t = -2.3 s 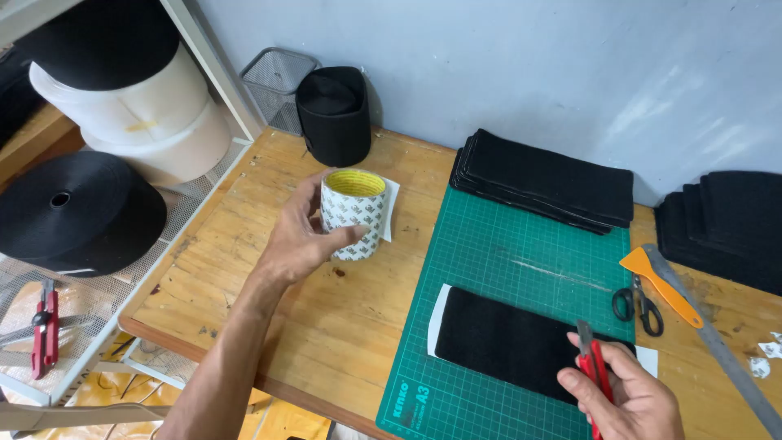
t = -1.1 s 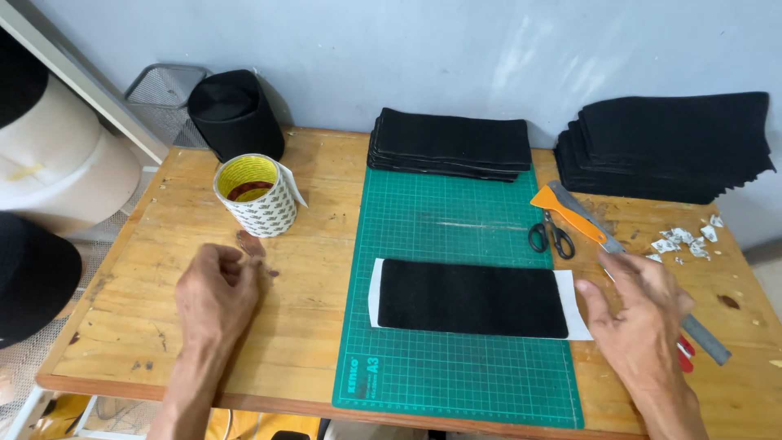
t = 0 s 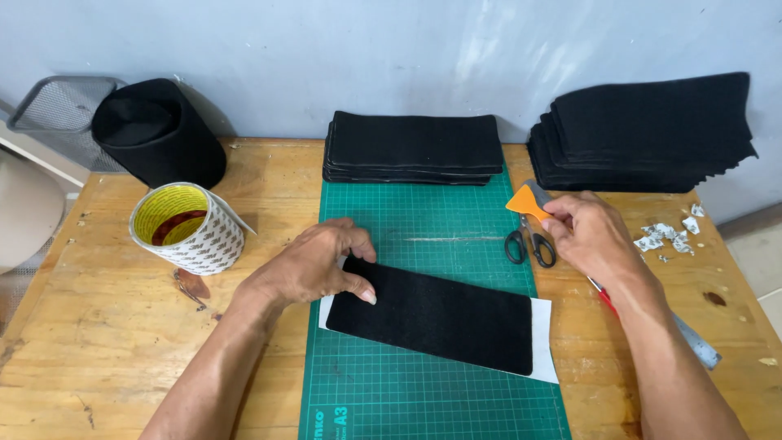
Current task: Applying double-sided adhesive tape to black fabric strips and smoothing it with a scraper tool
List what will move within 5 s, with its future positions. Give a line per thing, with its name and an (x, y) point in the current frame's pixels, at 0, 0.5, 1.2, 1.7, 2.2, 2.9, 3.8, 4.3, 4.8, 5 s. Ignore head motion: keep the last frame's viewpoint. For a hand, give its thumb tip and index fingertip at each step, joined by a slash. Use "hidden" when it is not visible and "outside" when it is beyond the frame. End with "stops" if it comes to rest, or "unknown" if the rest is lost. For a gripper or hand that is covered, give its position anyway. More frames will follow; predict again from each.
black fabric strip with tape backing: (431, 317) (433, 321) (429, 318) (435, 313) (432, 311) (421, 308) (434, 314) (427, 289) (434, 310) (434, 309)
orange plastic scraper: (534, 207) (530, 224) (428, 285) (496, 305) (578, 340) (445, 286) (588, 369) (419, 305) (533, 372) (536, 372)
left hand: (371, 302)/(371, 265) (370, 291)/(382, 261) (393, 301)/(399, 273) (393, 302)/(399, 273) (396, 301)/(409, 273) stops
right hand: (548, 226)/(546, 217) (541, 242)/(540, 241) (447, 286)/(447, 300) (526, 305)/(514, 319) (642, 360)/(594, 360) (470, 316)/(466, 338) (637, 409)/(595, 375) (441, 336)/(435, 346) (591, 406)/(536, 372) (591, 410)/(530, 376)

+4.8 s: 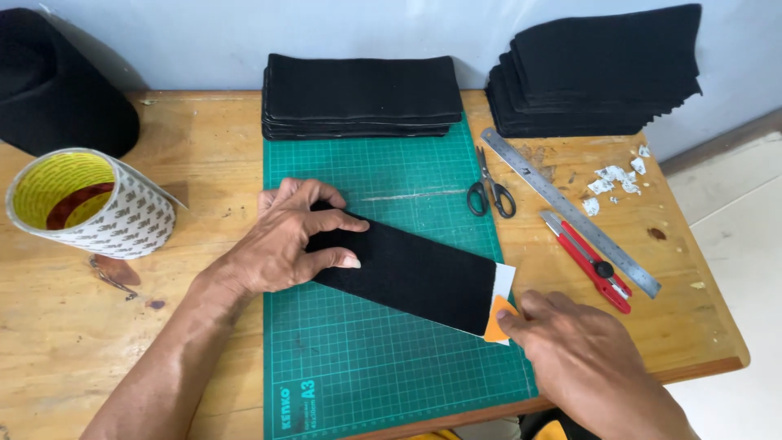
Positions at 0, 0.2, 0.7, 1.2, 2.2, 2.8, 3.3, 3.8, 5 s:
black fabric strip with tape backing: (401, 270) (403, 269) (395, 261) (397, 265) (396, 274) (401, 271) (399, 266) (400, 271) (361, 265)
orange plastic scraper: (501, 320) (504, 321) (398, 298) (473, 329) (377, 238) (509, 273) (430, 271) (470, 289) (495, 279)
left hand: (354, 264)/(366, 232) (357, 263)/(367, 232) (353, 264)/(364, 231) (354, 263)/(364, 231) (355, 264)/(358, 230) (357, 261)/(369, 230) (358, 260)/(370, 230) (355, 261)/(367, 230) (328, 265)/(330, 240)
right hand: (555, 345)/(504, 320) (556, 349)/(498, 324) (429, 319)/(408, 299) (522, 351)/(477, 327) (399, 226)/(397, 249) (566, 293)/(517, 283) (458, 294)/(452, 297) (524, 302)/(491, 310) (489, 296)/(480, 259)

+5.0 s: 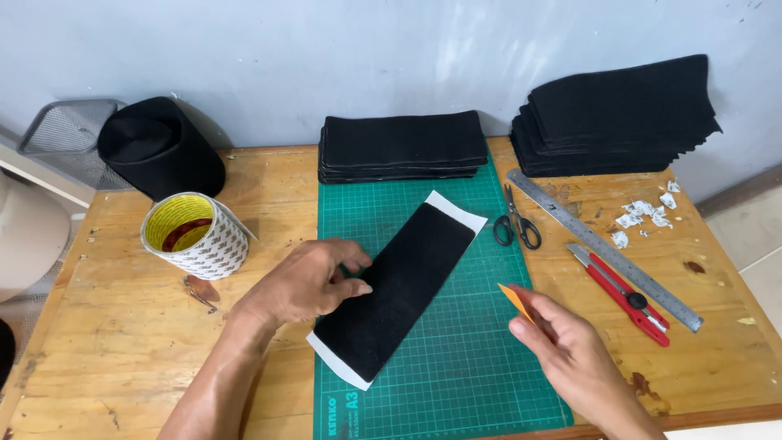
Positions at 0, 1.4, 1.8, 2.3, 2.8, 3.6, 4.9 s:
black fabric strip with tape backing: (396, 290) (404, 301) (409, 299) (407, 296) (404, 288) (408, 295) (411, 299)
orange plastic scraper: (519, 306) (396, 267) (473, 285) (467, 308) (406, 310) (512, 320) (437, 294)
left hand: (367, 289)/(369, 267) (372, 304)/(378, 264) (371, 304)/(381, 258) stops
right hand: (513, 321)/(505, 288) (412, 272)/(416, 287) (511, 281)/(499, 300) (510, 309)/(487, 329) (427, 322)/(428, 339) (566, 345)/(517, 329) (479, 306)/(458, 310)

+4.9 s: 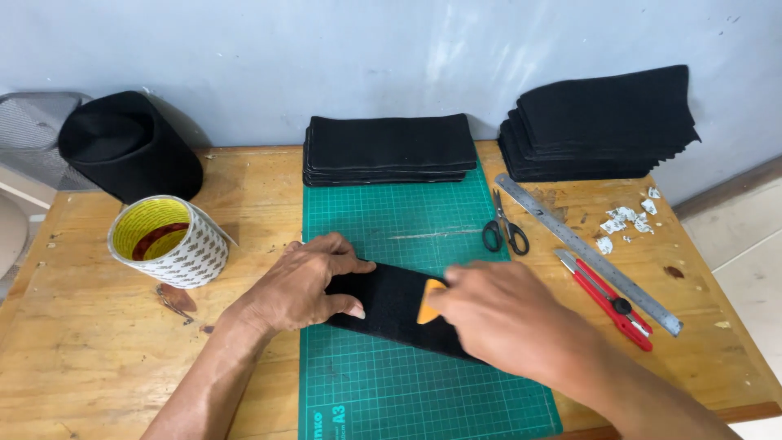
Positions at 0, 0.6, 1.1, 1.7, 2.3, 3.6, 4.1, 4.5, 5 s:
black fabric strip with tape backing: (403, 306) (401, 304) (407, 306) (385, 296) (401, 307) (401, 304) (403, 307) (399, 318) (403, 306)
orange plastic scraper: (430, 302) (487, 311) (517, 326) (396, 311) (493, 359) (494, 372) (595, 385) (374, 280) (510, 312)
right hand: (474, 314)/(452, 318) (515, 316)/(518, 337) (560, 352)/(520, 345) (429, 321)/(410, 323) (543, 379)/(502, 371) (547, 407)/(493, 378) (648, 433)/(596, 373) (406, 272)/(401, 290) (553, 323)/(515, 325)

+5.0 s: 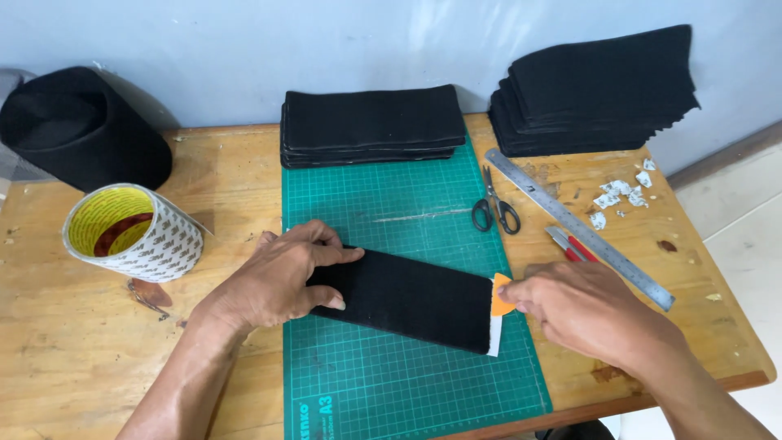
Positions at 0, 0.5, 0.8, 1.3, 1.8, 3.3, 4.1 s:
black fabric strip with tape backing: (391, 295) (396, 299) (407, 304) (400, 298) (393, 290) (423, 294) (422, 295)
orange plastic scraper: (502, 296) (578, 319) (515, 270) (438, 228) (506, 192) (462, 224) (450, 242)
left hand: (340, 304)/(362, 252) (353, 308)/(368, 256) (413, 268)/(406, 260) (420, 238)/(401, 257) (373, 311)/(373, 263) (392, 285)/(379, 261) (456, 396)/(448, 337)
right hand: (547, 305)/(508, 308) (601, 335)/(570, 314) (525, 275)/(530, 306) (454, 234)/(456, 257) (491, 218)/(480, 199) (446, 252)/(436, 229) (473, 274)/(451, 235)

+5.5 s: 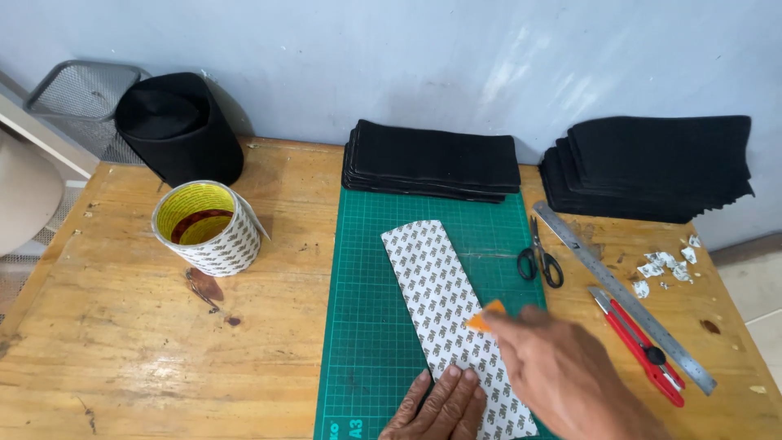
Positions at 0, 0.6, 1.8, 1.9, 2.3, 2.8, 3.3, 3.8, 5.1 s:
black fabric strip with tape backing: (453, 328) (450, 326) (438, 343) (438, 340) (452, 339) (443, 335) (414, 338) (420, 335) (425, 324)
orange plastic scraper: (486, 318) (457, 267) (490, 261) (483, 258) (488, 242) (489, 240) (490, 242) (447, 349) (411, 311)
left hand: (480, 423)/(481, 392) (479, 423)/(480, 392) (458, 425)/(461, 410) (462, 423)/(463, 410) (479, 418)/(481, 399) (460, 418)/(467, 402) (440, 414)/(444, 393) (450, 423)/(458, 392) (426, 408)/(453, 376)
right hand: (503, 336)/(480, 314) (470, 281)/(459, 263) (493, 283)/(494, 251) (487, 280)/(486, 250) (489, 260)/(493, 232) (488, 259)/(495, 229) (488, 260)/(494, 230) (451, 378)/(443, 357) (422, 336)/(411, 323)

